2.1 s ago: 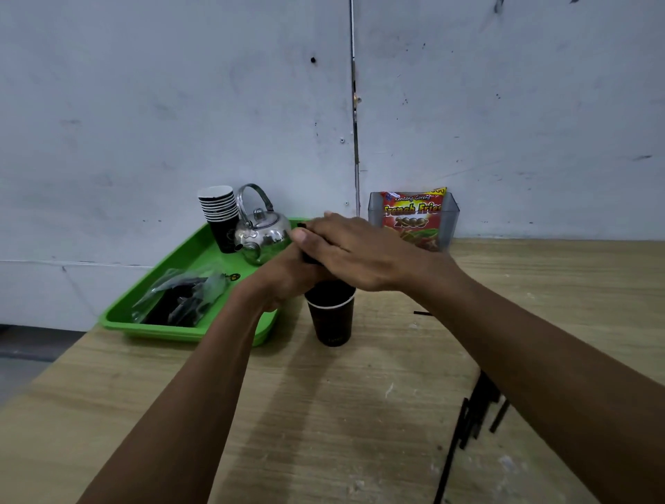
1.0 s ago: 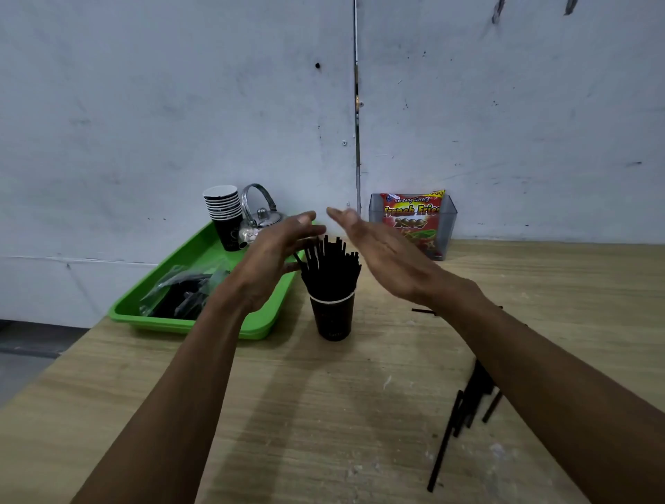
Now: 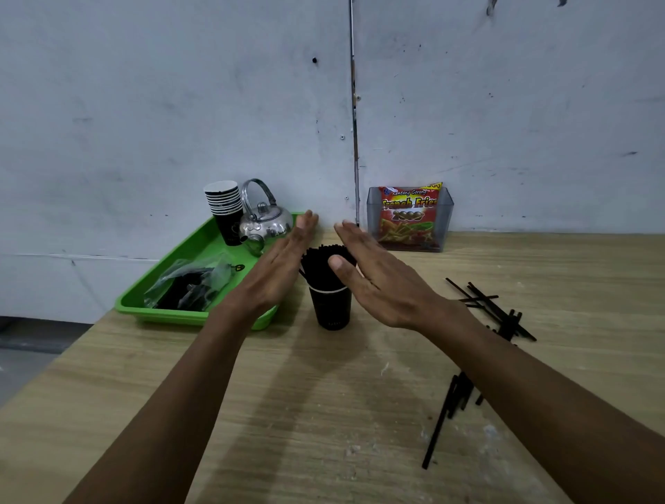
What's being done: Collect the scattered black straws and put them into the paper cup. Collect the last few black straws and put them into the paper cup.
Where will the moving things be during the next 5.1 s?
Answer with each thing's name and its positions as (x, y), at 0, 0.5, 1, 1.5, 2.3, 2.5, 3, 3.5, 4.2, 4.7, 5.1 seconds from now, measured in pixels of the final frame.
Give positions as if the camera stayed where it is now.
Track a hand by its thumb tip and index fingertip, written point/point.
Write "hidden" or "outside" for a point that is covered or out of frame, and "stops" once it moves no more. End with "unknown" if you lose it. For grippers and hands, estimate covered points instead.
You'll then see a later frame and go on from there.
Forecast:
bunch of black straws: (464, 380) (464, 380) (464, 380) (464, 380) (464, 380) (464, 380) (464, 380) (464, 380) (456, 364) (477, 355) (487, 332)
left hand: (309, 219)/(322, 216) (325, 203)/(331, 203) (445, 295)/(447, 291) (450, 302)/(442, 300) (553, 319)/(555, 323) (522, 286)/(500, 297) (497, 298)/(502, 302) (595, 315)/(586, 322) (521, 358)/(475, 348) (516, 373)/(496, 345) (499, 352)/(493, 340)
right hand: (334, 257)/(337, 223) (361, 255)/(359, 231) (511, 316)/(513, 298) (537, 321)/(538, 308) (558, 299)/(536, 312) (582, 308)/(567, 311) (593, 318)/(579, 307) (609, 283)/(571, 295) (601, 296)/(594, 298) (588, 308)/(582, 329) (603, 316)/(597, 332)

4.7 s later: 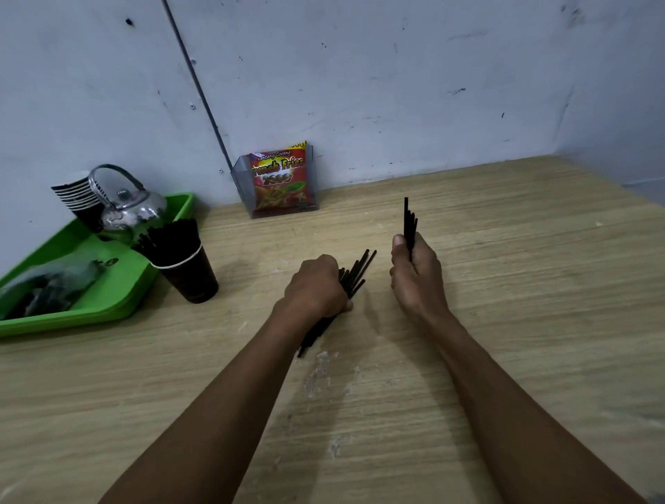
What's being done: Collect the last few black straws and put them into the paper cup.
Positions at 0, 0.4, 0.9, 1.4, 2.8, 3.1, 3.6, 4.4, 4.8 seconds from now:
bunch of black straws: (338, 296) (348, 274) (352, 274) (339, 281) (406, 266) (401, 250) (384, 233) (373, 218) (384, 242)
left hand: (354, 303)/(334, 283) (343, 289)/(341, 279) (348, 294)/(337, 273) (348, 281)/(339, 271) (395, 274)/(394, 241) (393, 278)/(377, 225) (372, 278)/(341, 223) (334, 286)/(324, 240) (325, 277)/(325, 239)
right hand: (396, 234)/(392, 253) (416, 238)/(408, 254) (417, 242)/(406, 254) (409, 253)/(398, 250) (400, 236)/(387, 247) (395, 222)/(387, 238) (355, 209)/(357, 212) (335, 202)/(342, 209) (344, 231)/(354, 234)

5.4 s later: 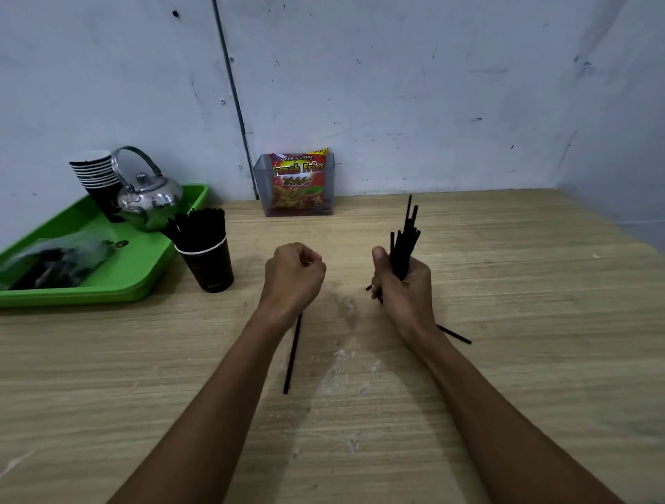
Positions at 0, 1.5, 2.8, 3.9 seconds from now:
bunch of black straws: (401, 258) (470, 275) (354, 247) (318, 271)
left hand: (317, 264)/(323, 264) (389, 265)/(387, 269) (329, 271)/(311, 248) (291, 185)/(311, 183)
right hand: (377, 250)/(376, 280) (452, 287)/(444, 289) (319, 248)/(315, 255) (286, 275)/(304, 295)

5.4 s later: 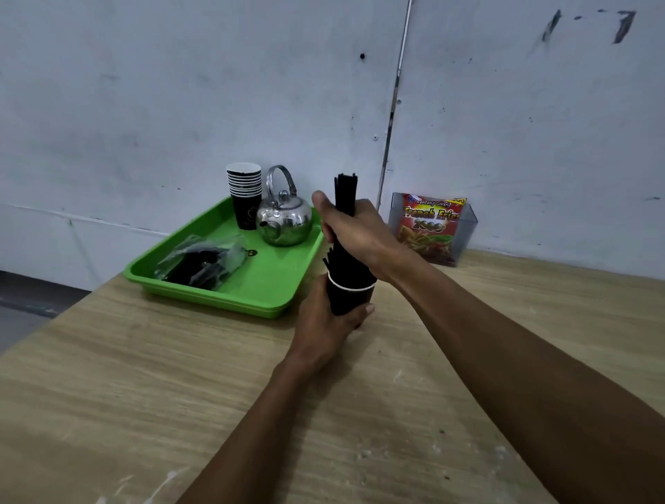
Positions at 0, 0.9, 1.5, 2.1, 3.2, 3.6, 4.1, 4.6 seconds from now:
black paper cup: (349, 296) (345, 297) (344, 298) (343, 297) (353, 294) (364, 250) (370, 223) (370, 223)
bunch of black straws: (345, 216) (358, 247) hidden hidden hidden hidden hidden hidden
left hand: (373, 307)/(349, 272) (365, 307)/(343, 279) (366, 306)/(343, 278) (364, 307)/(345, 282) (366, 311)/(339, 276) (369, 265)/(345, 244) (368, 237)/(345, 227) (383, 270)/(362, 250)
right hand: (311, 189)/(329, 241) (353, 193)/(344, 245) (297, 230)/(310, 238) (318, 236)/(332, 246) (431, 318)/(428, 302) (432, 332)/(431, 315) (435, 330)/(431, 310) (436, 332)/(433, 315)

